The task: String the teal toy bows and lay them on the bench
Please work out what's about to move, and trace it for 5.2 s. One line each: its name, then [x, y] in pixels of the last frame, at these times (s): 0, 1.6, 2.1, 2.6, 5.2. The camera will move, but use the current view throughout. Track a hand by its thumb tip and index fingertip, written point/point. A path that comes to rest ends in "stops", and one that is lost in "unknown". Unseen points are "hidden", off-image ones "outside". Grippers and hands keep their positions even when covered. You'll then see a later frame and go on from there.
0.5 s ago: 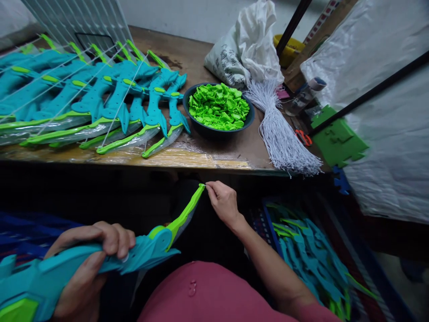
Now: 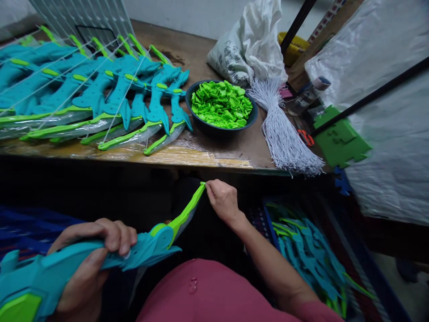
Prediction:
teal and green toy bow: [25, 292] [140, 259] [119, 287] [83, 317] outside
white bowstring: hidden hidden hidden outside [77, 288]
left hand: [111, 248]/[103, 233] [29, 297]/[91, 221] [25, 245]/[88, 236] outside/[63, 242] [21, 273]/[80, 246]

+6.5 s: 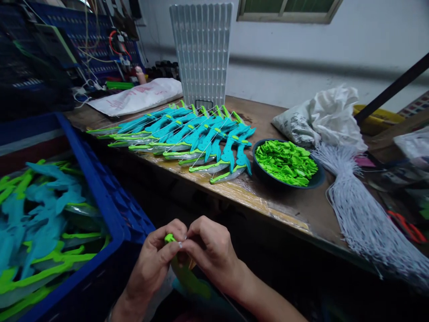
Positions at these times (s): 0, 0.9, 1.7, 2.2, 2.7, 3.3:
teal and green toy bow: [198, 295] [221, 299] [215, 274] [217, 271] [217, 274] [217, 278]
white bowstring: [208, 282] [212, 250] [232, 262] [231, 257] [232, 259] [233, 261]
left hand: [179, 241]/[181, 244] [207, 226]/[205, 233] [211, 219]/[210, 227] [210, 213]/[210, 222] stops
right hand: [181, 243]/[187, 243] [215, 237]/[208, 243] [212, 216]/[214, 221] [214, 215]/[210, 220] [221, 210]/[218, 216] [214, 217]/[212, 222]

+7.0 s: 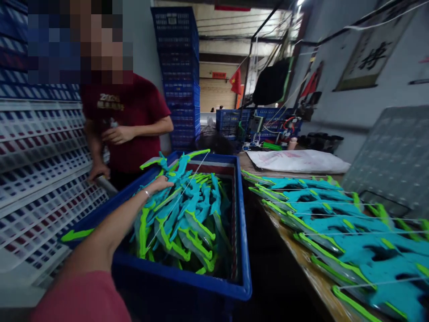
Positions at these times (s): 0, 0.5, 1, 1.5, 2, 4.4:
teal and green toy bow: [171, 182] [236, 142] outside outside outside [331, 194]
white bowstring: [181, 192] [261, 183] hidden hidden hidden hidden
left hand: [178, 182]/[175, 184] [246, 159]/[235, 157] outside unknown

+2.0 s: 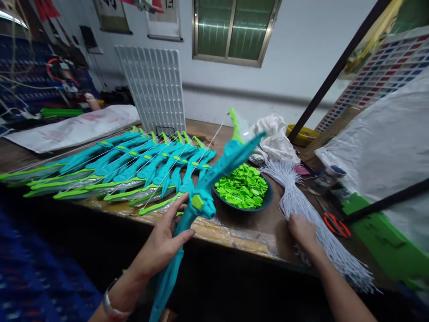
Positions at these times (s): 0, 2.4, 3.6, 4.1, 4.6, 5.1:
teal and green toy bow: [199, 203] [119, 144] [106, 148] stops
teal and green toy bow: hidden hidden hidden hidden outside [152, 236]
left hand: [194, 229]/[187, 194] [119, 145]/[115, 141] unknown

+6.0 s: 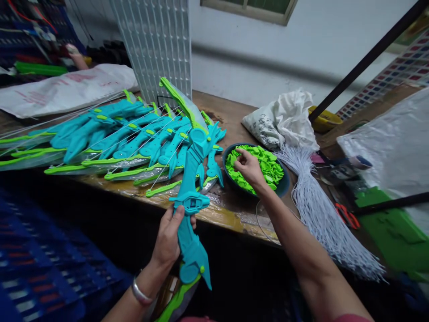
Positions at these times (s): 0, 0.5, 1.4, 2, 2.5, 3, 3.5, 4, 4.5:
teal and green toy bow: [189, 202] [198, 212] [203, 231] [197, 237] [195, 242] [188, 229] [171, 206] [174, 199] [176, 223]
small green plastic cap: [239, 158] [208, 224] [211, 237] [203, 242] [199, 249] [188, 234] [161, 208] hidden hidden
small green plastic cap: hidden hidden hidden hidden hidden hidden hidden [216, 184] [176, 225]
left hand: [185, 204]/[188, 208] [196, 222]/[197, 214] [208, 242]/[205, 240] [200, 246]/[198, 243] [196, 250]/[191, 256] [185, 232]/[186, 222] [170, 227]/[180, 205] [181, 210]/[190, 200] [194, 234]/[196, 213]
right hand: [233, 161]/[232, 151] [214, 224]/[219, 224] [213, 242]/[224, 241] [202, 244]/[206, 236] [200, 255]/[203, 240] unknown

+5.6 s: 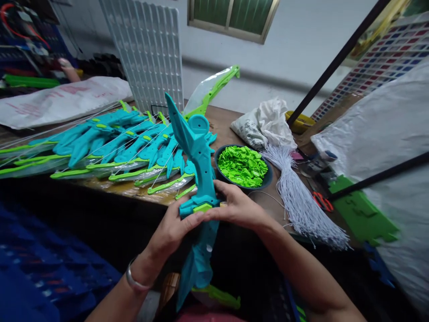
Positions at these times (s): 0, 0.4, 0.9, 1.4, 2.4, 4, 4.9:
teal and green toy bow: [200, 206] [201, 222] [188, 231] [194, 245] [186, 230] [151, 240] [199, 275]
white bowstring: [273, 202] [273, 202] [273, 202] [268, 201] [245, 274] [255, 252] [285, 272]
small green plastic cap: [202, 208] [203, 225] [185, 233] [191, 247] [184, 231] [146, 248] [197, 283]
left hand: [201, 211]/[204, 194] [205, 224]/[206, 210] [183, 242]/[196, 222] [211, 256]/[215, 240] [204, 237]/[204, 229] [172, 240]/[169, 225] unknown
right hand: [201, 216]/[197, 187] [205, 230]/[200, 209] [239, 214]/[237, 216] [250, 214]/[248, 217] [268, 279]/[259, 273] [252, 258]/[247, 262] [302, 273]/[300, 277]

